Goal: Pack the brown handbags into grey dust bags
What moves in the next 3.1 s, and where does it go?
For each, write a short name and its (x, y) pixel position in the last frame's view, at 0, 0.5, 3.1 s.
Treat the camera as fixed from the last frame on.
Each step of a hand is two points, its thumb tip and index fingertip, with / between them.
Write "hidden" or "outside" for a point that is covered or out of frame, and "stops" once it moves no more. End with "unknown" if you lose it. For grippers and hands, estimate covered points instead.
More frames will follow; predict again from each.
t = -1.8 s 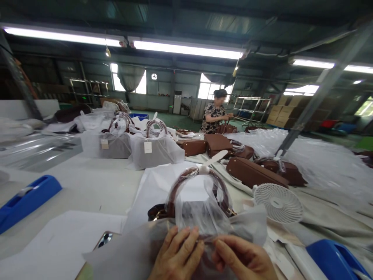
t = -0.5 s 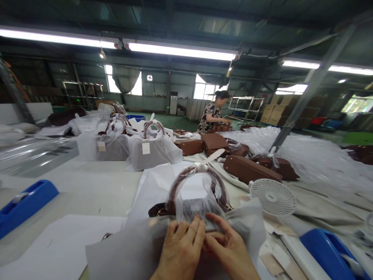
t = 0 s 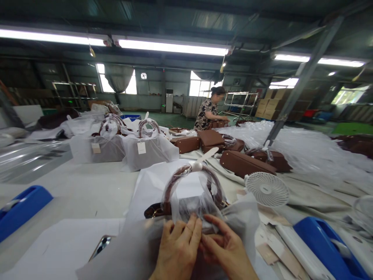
translucent grey dust wrap: (174, 247) (178, 246) (191, 245)
left hand: (199, 234)/(201, 219) (197, 233)/(200, 218) (170, 241)/(162, 227)
right hand: (200, 232)/(203, 216) (205, 237)/(207, 219) (239, 242)/(244, 225)

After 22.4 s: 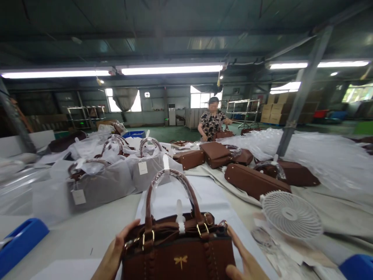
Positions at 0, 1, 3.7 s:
brown handbag with gold dragonfly: (180, 255) (191, 236) (188, 234)
translucent grey dust wrap: (186, 206) (186, 206) outside
left hand: (126, 229)/(139, 220) (158, 208)/(159, 204) outside
right hand: (226, 259)/(225, 220) (219, 225)/(221, 211) outside

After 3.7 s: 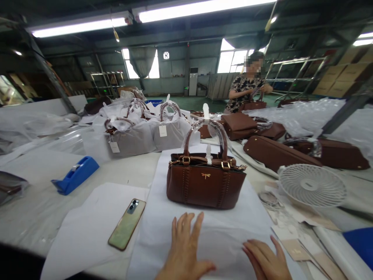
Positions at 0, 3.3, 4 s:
brown handbag with gold dragonfly: (204, 184) (205, 205) (207, 200)
translucent grey dust wrap: (207, 229) (210, 226) (208, 205)
right hand: (246, 253)/(242, 246) (240, 194)/(240, 194) (261, 183)/(257, 186)

